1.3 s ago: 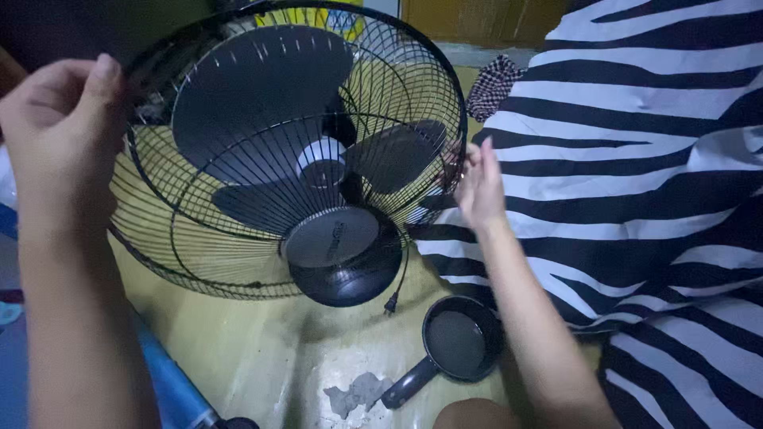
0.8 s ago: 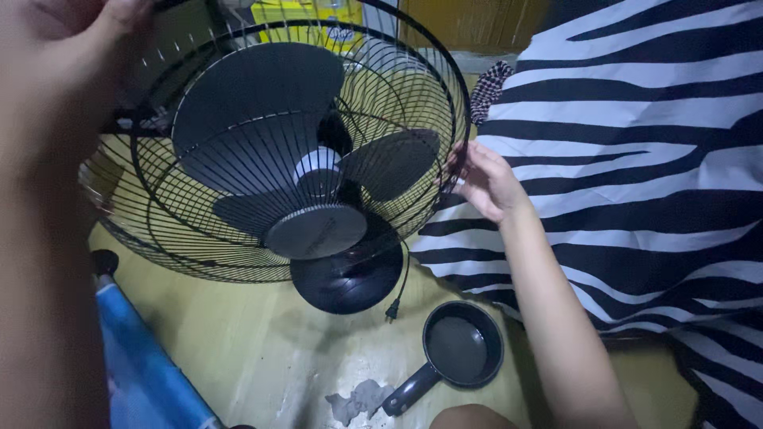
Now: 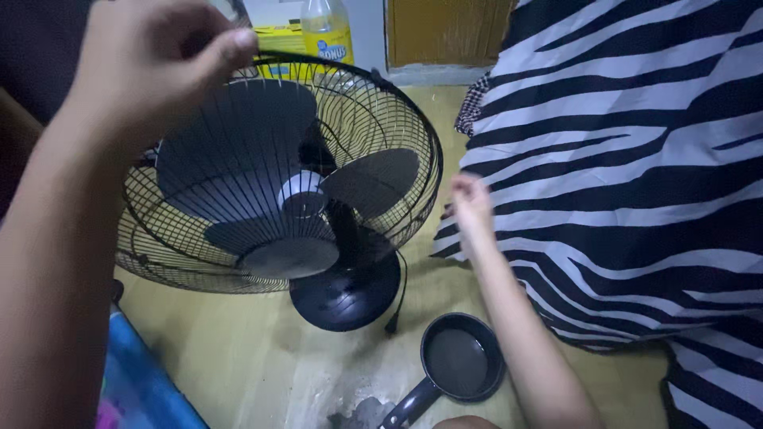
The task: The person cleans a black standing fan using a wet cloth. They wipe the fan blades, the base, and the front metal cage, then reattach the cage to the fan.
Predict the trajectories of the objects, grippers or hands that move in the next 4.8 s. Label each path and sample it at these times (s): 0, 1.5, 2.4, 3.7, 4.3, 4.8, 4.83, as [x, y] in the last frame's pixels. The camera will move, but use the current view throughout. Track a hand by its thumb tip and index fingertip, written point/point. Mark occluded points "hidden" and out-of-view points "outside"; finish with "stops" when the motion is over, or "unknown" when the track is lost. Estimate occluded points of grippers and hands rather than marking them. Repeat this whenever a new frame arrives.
black wire front fan cage: [277, 191] [286, 183] [283, 182] [271, 165] [282, 173] stops
left hand: [253, 39]/[236, 40] [240, 71]/[236, 55] [179, 82]/[182, 68] [180, 6]/[183, 18] [213, 36]/[212, 42] [212, 51]/[213, 45] [213, 52]/[213, 46]
right hand: [455, 188]/[451, 177] [454, 101]/[447, 105] [450, 114]/[444, 112] [469, 100]/[451, 108] [458, 110]/[443, 117] stops

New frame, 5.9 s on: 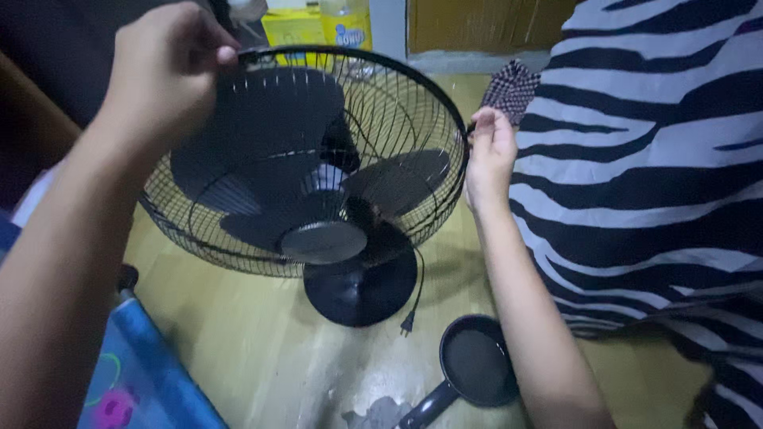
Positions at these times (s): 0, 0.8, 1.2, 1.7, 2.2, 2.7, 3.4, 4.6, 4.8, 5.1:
black wire front fan cage: [308, 179] [307, 174] [303, 170] [315, 166] [319, 164] [323, 176] [327, 187] [319, 196] stops
left hand: [223, 47]/[223, 46] [213, 64]/[225, 40] [206, 48]/[209, 43] [296, 33]/[291, 28] [283, 37]/[291, 29] [436, 76]/[432, 64] [444, 80]/[442, 73] [428, 80]/[436, 81] stops
right hand: [490, 115]/[472, 121] [480, 115]/[466, 116] [471, 110]/[462, 112] [479, 104]/[469, 108] [482, 106]/[473, 111] [476, 106]/[473, 108] [465, 113]/[464, 100] [462, 108]/[467, 98] [463, 110]/[462, 98] [461, 123]/[456, 104]

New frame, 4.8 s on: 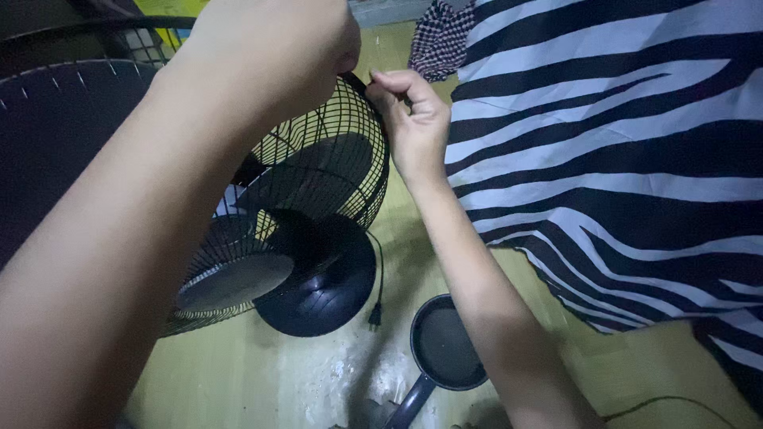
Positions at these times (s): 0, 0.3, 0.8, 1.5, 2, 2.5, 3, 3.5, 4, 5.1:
black wire front fan cage: [221, 226] [217, 226] [223, 219] [225, 219] [228, 226] [171, 204] [163, 211] [169, 202] [234, 192] [211, 198]
black standing fan: [256, 218] [256, 218] [256, 218] [256, 218] [256, 218] [219, 217] [215, 221] [185, 224] [181, 227] [188, 225]
left hand: [319, 60]/[333, 62] [317, 57]/[332, 57] [318, 59]/[329, 61] [328, 71]/[335, 62] [326, 71]/[334, 62] [133, 56]/[117, 37] outside [34, 298]/[21, 297] [142, 301]/[130, 299] [78, 291]/[50, 269]
right hand: [377, 89]/[373, 75] [378, 105]/[366, 83] [379, 103]/[370, 96] [371, 94]/[345, 83] [377, 95]/[347, 78] [371, 77]/[370, 70] [184, 166]/[170, 7] [242, 111]/[230, 10] [308, 74]/[294, 15] [289, 77]/[300, 55]

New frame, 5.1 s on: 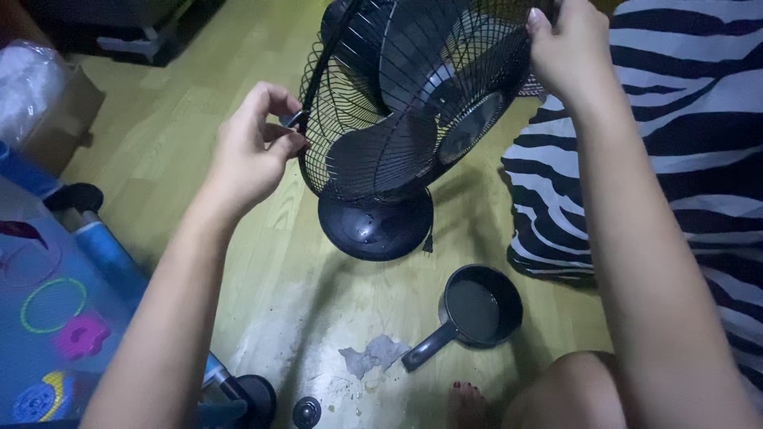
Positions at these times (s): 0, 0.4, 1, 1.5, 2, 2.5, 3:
black wire front fan cage: [429, 95] [428, 94] [413, 113] [451, 96] stops
black standing fan: [399, 113] [400, 112] [385, 136] [383, 180] [373, 182] stops
left hand: [296, 138]/[293, 109] [295, 138]/[295, 116] [288, 140]/[278, 116] [303, 138]/[286, 117] [311, 142]/[289, 119] [312, 138]/[300, 117] [308, 154]/[310, 132]
right hand: [532, 13]/outside [534, 12]/outside [379, 56]/outside [306, 105]/[322, 56] [308, 110]/[328, 68] [306, 112]/[328, 85] [307, 120]/[327, 83]

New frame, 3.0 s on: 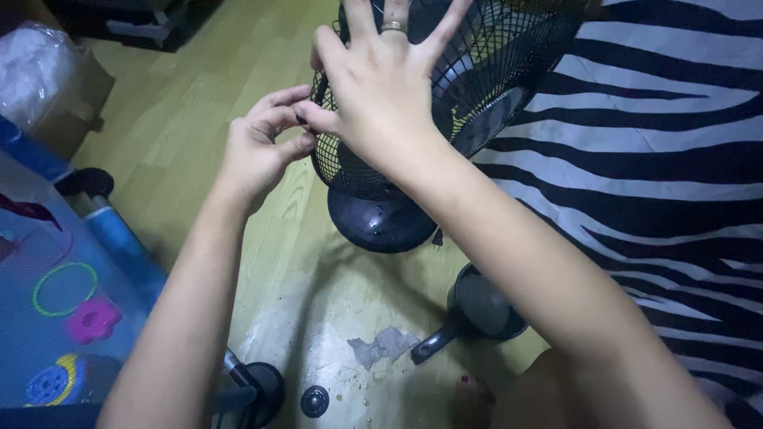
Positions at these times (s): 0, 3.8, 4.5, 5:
black wire front fan cage: [465, 83] [363, 111] [350, 110] [350, 108]
black standing fan: [381, 179] [381, 134] [377, 135] [382, 130]
left hand: [315, 142]/[317, 120] [347, 193]/[345, 172] stops

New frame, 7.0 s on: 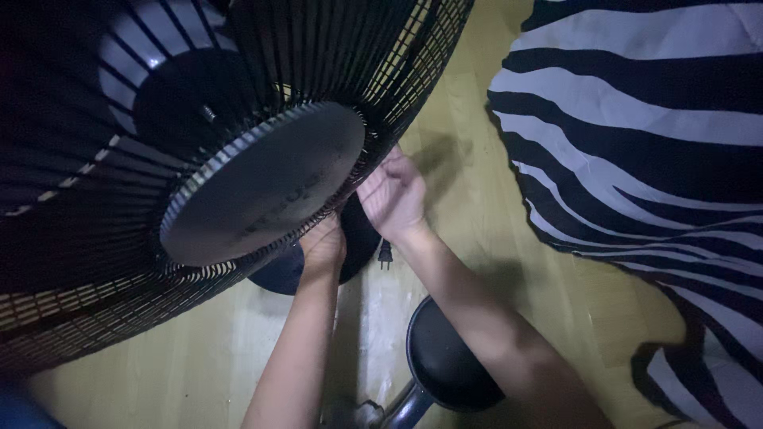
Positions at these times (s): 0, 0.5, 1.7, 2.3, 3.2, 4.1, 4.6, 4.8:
black wire front fan cage: [227, 155] [226, 155] [208, 146] [178, 140] [174, 217] hidden hidden hidden
black standing fan: [244, 137] [246, 137] [270, 192] [277, 194] [300, 244] stops
black water dipper with handle: [448, 361] [448, 361] [448, 361] [448, 361] [448, 361] [496, 399] [500, 410] [500, 410]
small grey wet cloth: [354, 415] [354, 415] [354, 415] [354, 415] [354, 415] [329, 428] [320, 417] [330, 411]
left hand: [328, 190]/[311, 174] [338, 191]/[324, 175] [338, 282]/[298, 252] [304, 273]/[289, 242] [321, 406]/[317, 382] outside outside outside
right hand: [390, 159]/[369, 125] [371, 176]/[382, 123] [389, 212]/[383, 197] [404, 260]/[400, 243] [412, 345]/[389, 306] outside outside outside

